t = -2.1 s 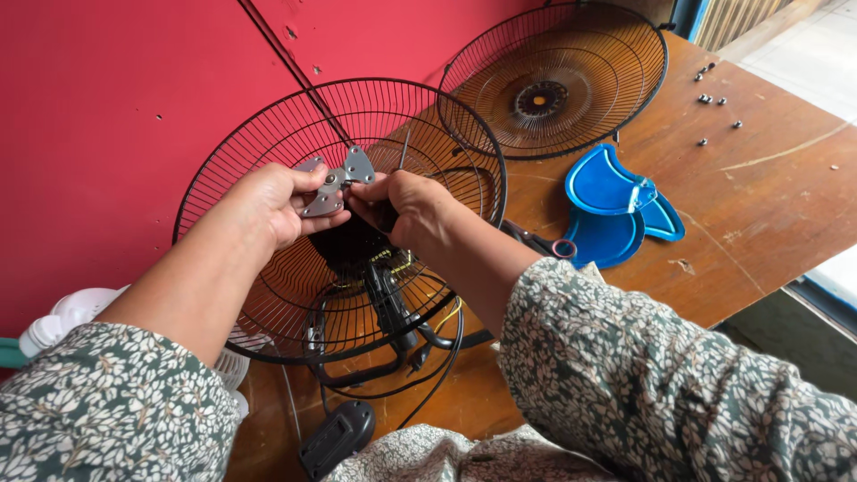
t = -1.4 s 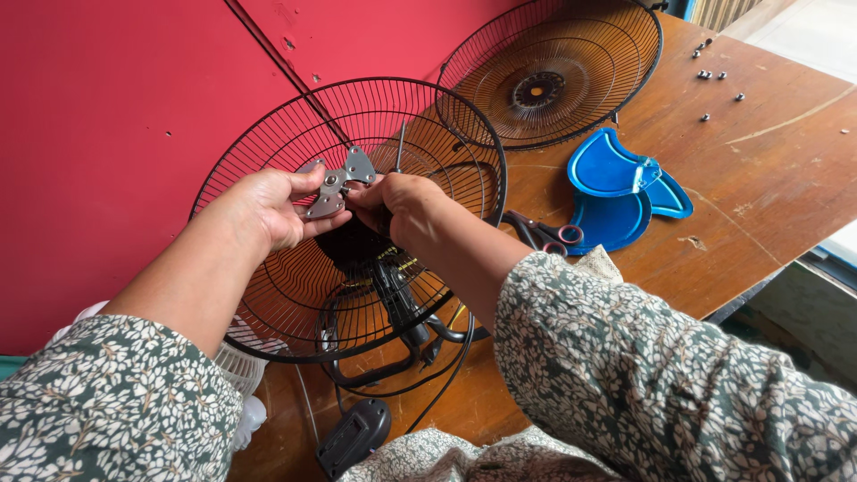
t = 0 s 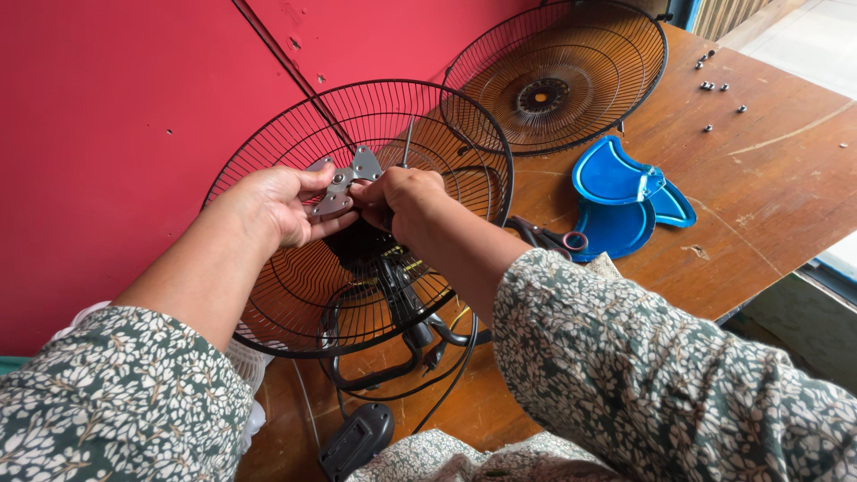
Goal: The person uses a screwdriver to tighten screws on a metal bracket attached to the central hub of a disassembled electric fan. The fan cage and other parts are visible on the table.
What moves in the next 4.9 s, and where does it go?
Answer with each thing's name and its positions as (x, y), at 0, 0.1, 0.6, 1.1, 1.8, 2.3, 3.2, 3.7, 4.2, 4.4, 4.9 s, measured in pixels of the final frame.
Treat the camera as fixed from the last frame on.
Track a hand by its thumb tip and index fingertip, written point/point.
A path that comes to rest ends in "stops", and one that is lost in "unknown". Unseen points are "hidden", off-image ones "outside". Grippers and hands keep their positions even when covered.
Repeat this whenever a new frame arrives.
black-handled screwdriver: (404, 165) (405, 167) (402, 172) (413, 193) (411, 200) (409, 201) (412, 202) (414, 198) (404, 212) (399, 212) (395, 200)
three-armed metal bracket: (341, 181) (340, 180) (342, 180) (341, 179) (344, 179) (342, 181) (345, 184) (344, 187) (337, 195) stops
left hand: (331, 166)/(335, 169) (332, 162)/(336, 172) (335, 167)/(339, 174) (336, 165)/(337, 176) (336, 166)/(338, 176) (337, 167)/(337, 178) (336, 175)/(334, 183) (334, 175)/(333, 181) (330, 186)/(331, 189) (327, 185)/(332, 189) (322, 190)/(328, 194)
right hand: (357, 186)/(365, 183) (358, 187)/(367, 185) (354, 194)/(361, 196) (403, 187)/(403, 206) (430, 222)/(422, 191) (423, 224)/(418, 192) (412, 217)/(424, 201) (416, 216)/(428, 194) (405, 229)/(420, 209) (395, 225)/(409, 214) (398, 213)/(408, 199)

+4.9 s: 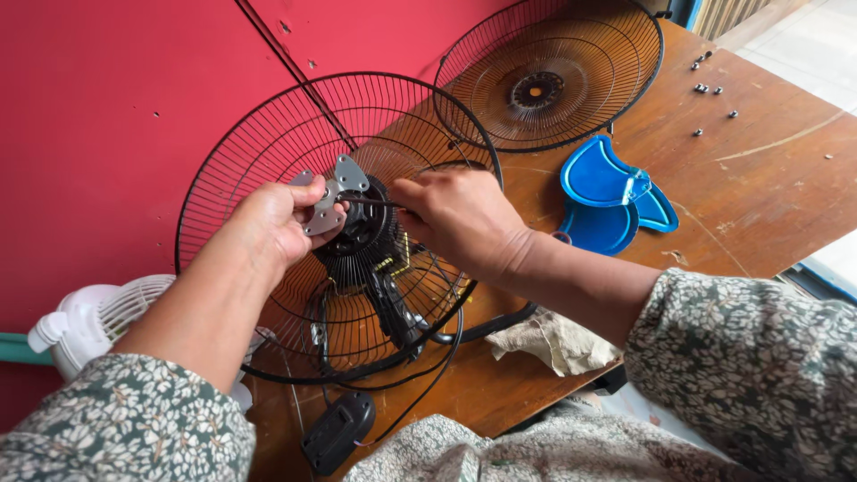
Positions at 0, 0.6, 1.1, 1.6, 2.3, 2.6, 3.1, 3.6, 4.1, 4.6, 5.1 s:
black-handled screwdriver: (399, 205) (412, 202) (409, 215) (410, 209) (387, 191) (391, 178) (386, 190) (369, 176) (378, 176) (375, 172) (378, 192)
three-armed metal bracket: (329, 190) (328, 192) (331, 201) (331, 195) (321, 190) (318, 187) (314, 193) (310, 191) (304, 189) (306, 193) (309, 200)
left hand: (319, 183)/(324, 187) (312, 180)/(317, 184) (320, 188)/(325, 191) (318, 181)/(327, 185) (304, 166)/(320, 175) (305, 165)/(318, 177) (303, 169)/(320, 178) (294, 165)/(304, 172) (295, 169)/(304, 176) (290, 170)/(302, 179) (294, 181)/(302, 187)
right hand: (402, 219)/(412, 205) (415, 217)/(428, 204) (412, 235)/(420, 223) (388, 203)/(412, 220) (382, 192)/(402, 201) (397, 192)/(403, 180) (377, 189)/(399, 195) (396, 194)/(385, 179) (360, 184)/(380, 190) (398, 189)/(361, 168) (370, 190)/(377, 201)

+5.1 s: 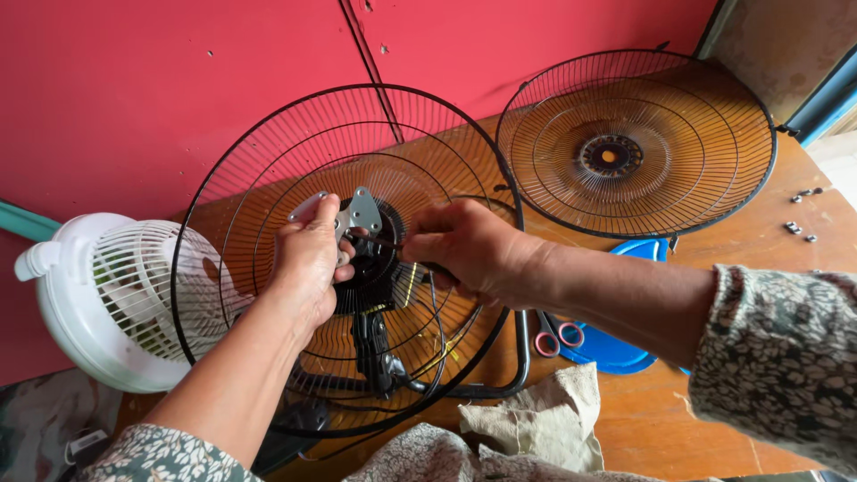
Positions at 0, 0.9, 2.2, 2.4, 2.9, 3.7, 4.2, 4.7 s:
black-handled screwdriver: (418, 254) (418, 244) (430, 236) (430, 237) (442, 255) (431, 245) (440, 256) (427, 236)
three-armed metal bracket: (341, 220) (347, 229) (359, 231) (357, 234) (357, 245) (354, 236) (345, 241) (349, 233)
left hand: (332, 196)/(339, 201) (371, 164)/(337, 221) (361, 225)/(353, 235) (359, 226)/(350, 236) (361, 238)/(353, 243) (358, 226)/(361, 236) (351, 229)/(354, 238) (353, 219)/(357, 226)
right hand: (409, 251)/(413, 263) (436, 252)/(420, 229) (448, 250)/(450, 232) (443, 246)/(450, 241) (438, 250)/(448, 266) (434, 249)/(441, 255) (439, 240)/(444, 260) (434, 246)/(436, 232)

